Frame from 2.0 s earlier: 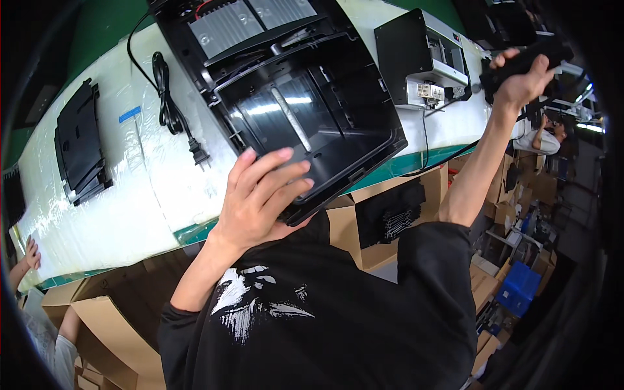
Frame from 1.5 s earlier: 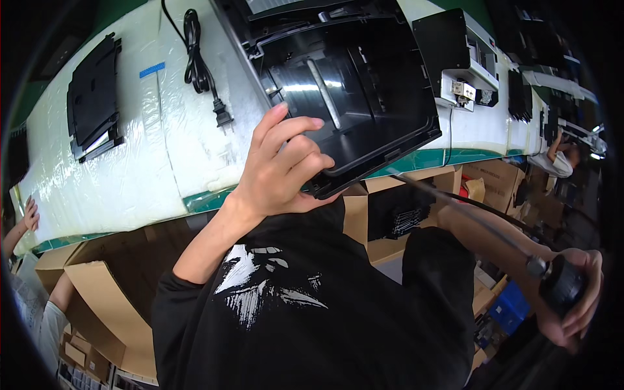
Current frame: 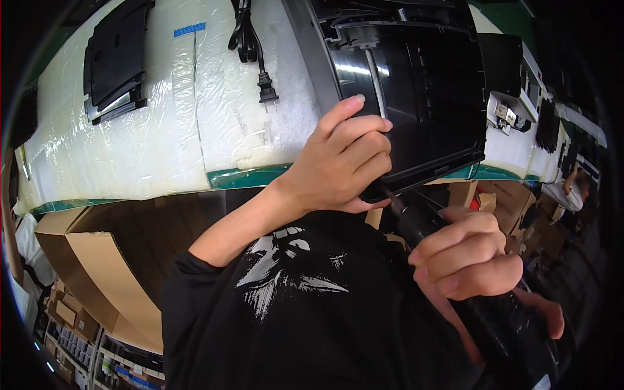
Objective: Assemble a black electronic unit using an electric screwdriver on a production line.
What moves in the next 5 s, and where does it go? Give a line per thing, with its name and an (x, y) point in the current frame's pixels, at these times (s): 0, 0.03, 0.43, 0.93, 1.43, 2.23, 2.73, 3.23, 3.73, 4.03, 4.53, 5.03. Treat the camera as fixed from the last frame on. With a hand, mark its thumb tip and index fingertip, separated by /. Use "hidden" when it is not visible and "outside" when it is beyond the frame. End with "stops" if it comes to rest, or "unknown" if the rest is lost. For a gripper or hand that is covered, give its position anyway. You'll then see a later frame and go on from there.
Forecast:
black electric screwdriver: (468, 283) (468, 286) (518, 296) (523, 160) (511, 143) stops
black electronic unit housing: (395, 83) (394, 84) (387, 67) (356, 61) (352, 44) hidden hidden hidden hidden hidden hidden hidden
black electronic unit housing: hidden hidden hidden hidden hidden hidden hidden outside (344, 37) (344, 37) (344, 37) (338, 47)
bundled black power cord: hidden hidden hidden hidden hidden hidden hidden hidden hidden (410, 23) (447, 7) (536, 144)
left hand: (390, 194)/(373, 168) (389, 193)/(373, 167) (371, 187)/(363, 166) (240, 41)/(213, 10) (293, 67)/(253, 16) unknown
right hand: (414, 279)/(438, 279) (412, 278)/(437, 278) (527, 366)/(577, 311) (522, 146)/(526, 154) (478, 163)/(474, 139) unknown

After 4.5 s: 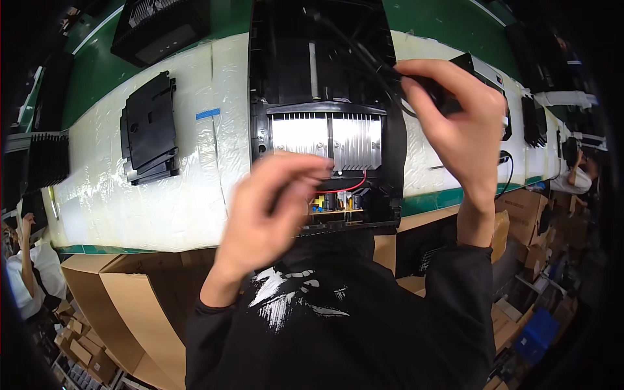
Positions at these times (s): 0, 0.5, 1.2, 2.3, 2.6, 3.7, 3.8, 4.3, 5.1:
black electronic unit housing: (325, 112) (326, 119) (321, 122) (318, 124) (318, 125) (309, 137) (311, 137) (320, 118) (325, 108)
bundled black power cord: (385, 73) (489, 153) (436, 189) (419, 191) (448, 188) (425, 193) (426, 194) (395, 257) (412, 214)
left hand: (307, 191)/(315, 159) (388, 232)/(395, 200) (373, 237)/(382, 207) (377, 233)/(386, 212) (384, 223)/(382, 208) (378, 218)/(383, 207) (379, 218)/(385, 207) (359, 211)/(381, 198) (151, 129)/(120, 118)
right hand: (418, 87)/(409, 70) (497, 183)/(510, 174) (389, 230)/(412, 221) (401, 222)/(424, 236) (413, 222)/(429, 222) (407, 221)/(414, 221) (408, 217)/(414, 219) (406, 209)/(396, 241) (440, 170)/(432, 164)

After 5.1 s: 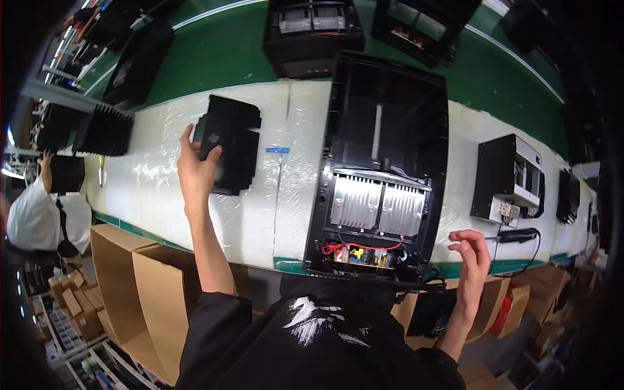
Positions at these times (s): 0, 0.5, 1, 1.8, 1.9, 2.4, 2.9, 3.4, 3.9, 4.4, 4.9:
black electric screwdriver: (517, 235) (517, 235) (517, 235) (517, 235) (517, 235) (517, 235) (517, 235) (517, 235) (517, 235) (511, 229) (568, 314)
black electronic unit housing: (380, 171) (380, 171) (380, 171) (380, 171) (380, 171) (380, 171) (380, 171) (380, 171) (380, 171) (380, 171) (366, 166)
black plastic divider panel: (228, 143) (359, 132) (403, 132) (388, 144) (388, 145) (395, 153) (403, 154) (402, 156) (403, 159) (399, 161) (369, 155)
left hand: (220, 150)/(192, 130) (307, 168)/(315, 128) (323, 119)/(330, 99) (312, 128)/(323, 116) (312, 129)/(323, 117) (343, 144)/(364, 116) (354, 150)/(381, 141) (361, 150)/(381, 141) (362, 153)/(379, 143) (360, 162)/(375, 152) (304, 189)/(297, 150)
right hand: (464, 241)/(459, 234) (427, 205)/(497, 144) (437, 160)/(458, 141) (424, 163)/(446, 141) (422, 164)/(444, 140) (434, 166)/(451, 146) (426, 160)/(432, 153) (413, 161)/(421, 158) (515, 203)/(521, 200) (512, 222)/(513, 238) (576, 309)/(588, 292)

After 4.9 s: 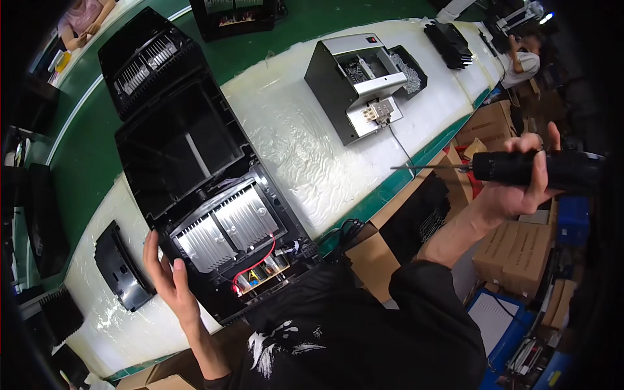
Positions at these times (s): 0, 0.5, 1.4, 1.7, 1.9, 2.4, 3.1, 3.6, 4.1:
black electric screwdriver: (534, 170) (504, 126) (506, 194) (495, 264) (482, 303) (373, 320) (388, 299) (377, 293) (531, 251)
black electronic unit housing: (213, 195) (215, 198) (228, 200) (228, 204) (226, 205) (227, 206) (227, 209) (230, 209) (230, 203)
left hand: (177, 260)/(151, 235) (207, 293)/(162, 249) (214, 275)/(165, 243) (206, 272)/(199, 241) (203, 272)/(197, 244) (204, 271)/(201, 244) (204, 272)/(202, 248) stops
right hand: (542, 156)/(545, 126) (534, 145)/(497, 103) (580, 134)/(545, 123) unknown

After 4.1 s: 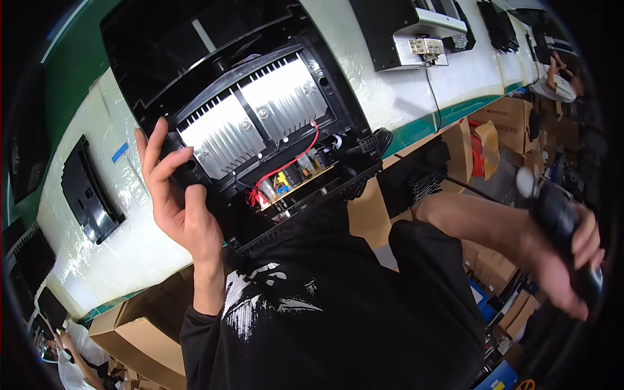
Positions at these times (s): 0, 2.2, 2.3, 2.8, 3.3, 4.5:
black electric screwdriver: (564, 229) (337, 351) (320, 353) (313, 340) (280, 343) (577, 163)
black electronic unit housing: (242, 97) (223, 109) (225, 106) (220, 112) (215, 111) (219, 140)
black plastic divider panel: (220, 57) (196, 74) (199, 71) (195, 78) (190, 81) (213, 117)
left hand: (193, 184)/(193, 151) (208, 177)/(212, 157) (210, 176)/(217, 155) (209, 172)/(218, 156) (215, 162)/(211, 172) (182, 230)/(168, 213)

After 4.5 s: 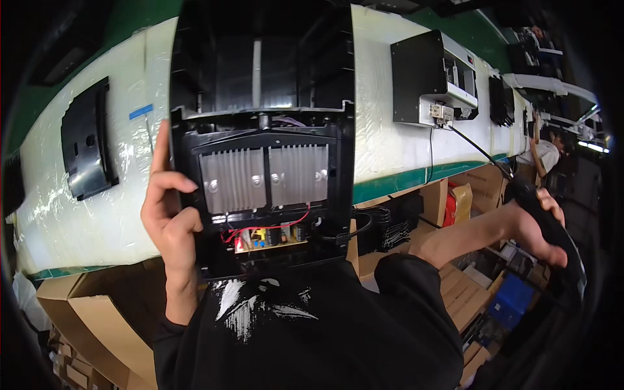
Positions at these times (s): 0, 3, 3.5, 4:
black electric screwdriver: (546, 222) (485, 108) (468, 109) (468, 106)
right hand: (553, 276)/(561, 221) (569, 217)/(496, 85) (554, 193)/(470, 82) (548, 176)/(462, 82)

